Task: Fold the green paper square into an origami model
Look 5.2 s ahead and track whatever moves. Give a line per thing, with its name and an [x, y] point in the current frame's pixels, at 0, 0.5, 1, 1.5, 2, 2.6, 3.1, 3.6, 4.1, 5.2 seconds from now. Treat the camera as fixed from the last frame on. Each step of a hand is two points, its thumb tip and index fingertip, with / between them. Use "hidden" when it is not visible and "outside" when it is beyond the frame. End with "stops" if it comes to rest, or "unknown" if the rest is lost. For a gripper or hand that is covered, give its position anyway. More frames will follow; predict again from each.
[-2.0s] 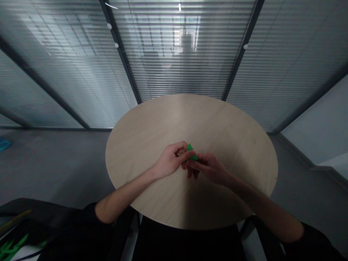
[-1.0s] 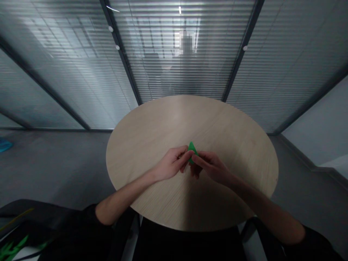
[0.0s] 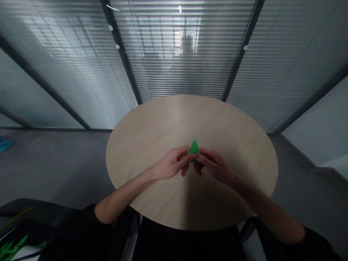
left hand: [196, 156]/[192, 163] [195, 156]/[191, 154] [193, 154]/[192, 146] [194, 154]/[190, 151] [194, 153]/[191, 150] [191, 153]/[194, 153] [196, 152]/[192, 150] [193, 153]/[194, 152] [194, 153]/[195, 152] [192, 154]/[196, 155]
right hand: [195, 154]/[192, 163] [197, 151]/[197, 158] [196, 152]/[195, 156] [196, 153]/[194, 155] [198, 151]/[198, 157] [197, 152]/[197, 156] [198, 151]/[202, 148] [198, 152]/[199, 149] [198, 152]/[197, 155] [198, 151]/[197, 157]

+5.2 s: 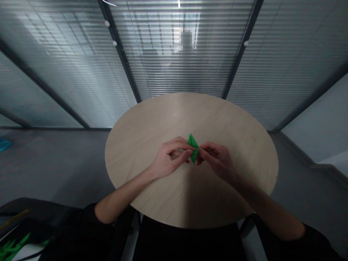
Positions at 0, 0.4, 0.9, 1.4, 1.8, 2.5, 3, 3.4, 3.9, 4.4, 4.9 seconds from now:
left hand: [191, 153]/[196, 153] [194, 152]/[192, 146] [193, 153]/[192, 146] [191, 146]/[191, 143] [192, 151]/[192, 146] [192, 150]/[188, 141] [192, 155]/[188, 142] [193, 155]/[188, 142] [189, 150]/[189, 145] [190, 148]/[186, 144] [190, 146]/[191, 144]
right hand: [198, 150]/[197, 155] [198, 148]/[197, 154] [198, 147]/[196, 154] [198, 148]/[196, 152] [198, 147]/[195, 153] [198, 147]/[196, 151] [197, 146]/[195, 153] [197, 146]/[195, 152] [196, 147]/[192, 154] [194, 157]/[192, 150] [196, 150]/[194, 153]

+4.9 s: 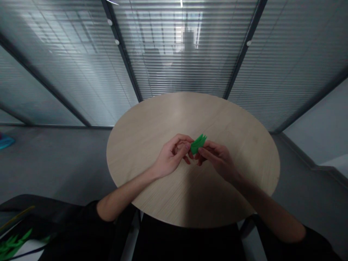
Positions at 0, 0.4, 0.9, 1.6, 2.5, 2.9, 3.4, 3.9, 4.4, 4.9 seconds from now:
green origami paper: [198, 144] [199, 144] [200, 145] [198, 145] [197, 148] [196, 146] [197, 147] [194, 146] [194, 147] [195, 152]
left hand: [192, 145]/[193, 143] [193, 149]/[194, 144] [195, 150]/[195, 148] [192, 148]/[194, 147] [194, 154]/[193, 152] [196, 152]/[194, 150] [197, 154]/[200, 149] [197, 153]/[194, 150] [194, 152]/[193, 151] [193, 155]/[195, 153]

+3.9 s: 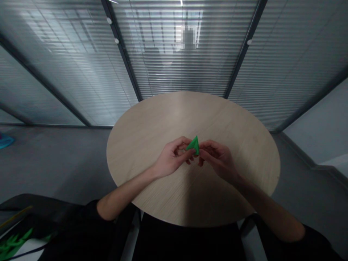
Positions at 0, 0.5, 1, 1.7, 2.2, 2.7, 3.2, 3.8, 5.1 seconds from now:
green origami paper: [194, 146] [194, 146] [195, 152] [196, 153] [197, 151] [197, 148] [198, 152] [197, 150] [198, 148]

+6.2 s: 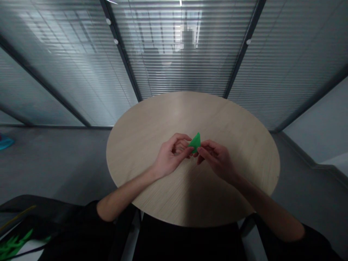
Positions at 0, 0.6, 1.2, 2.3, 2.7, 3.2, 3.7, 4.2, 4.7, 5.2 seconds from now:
left hand: [194, 150]/[191, 142] [193, 150]/[195, 142] [194, 153]/[194, 149] [195, 153]/[194, 147] [196, 151]/[194, 145] [195, 152]/[191, 144] [193, 151]/[192, 143] [192, 151]/[191, 152] [192, 151]/[192, 153] [192, 153]/[194, 154]

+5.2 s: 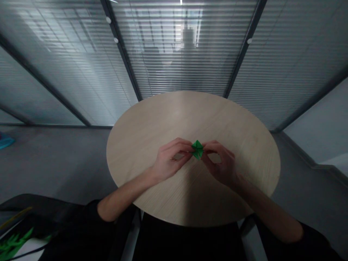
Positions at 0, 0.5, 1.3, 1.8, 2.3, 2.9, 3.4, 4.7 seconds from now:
green origami paper: [197, 149] [197, 147] [196, 151] [197, 147] [196, 146] [200, 157] [198, 157] [199, 151]

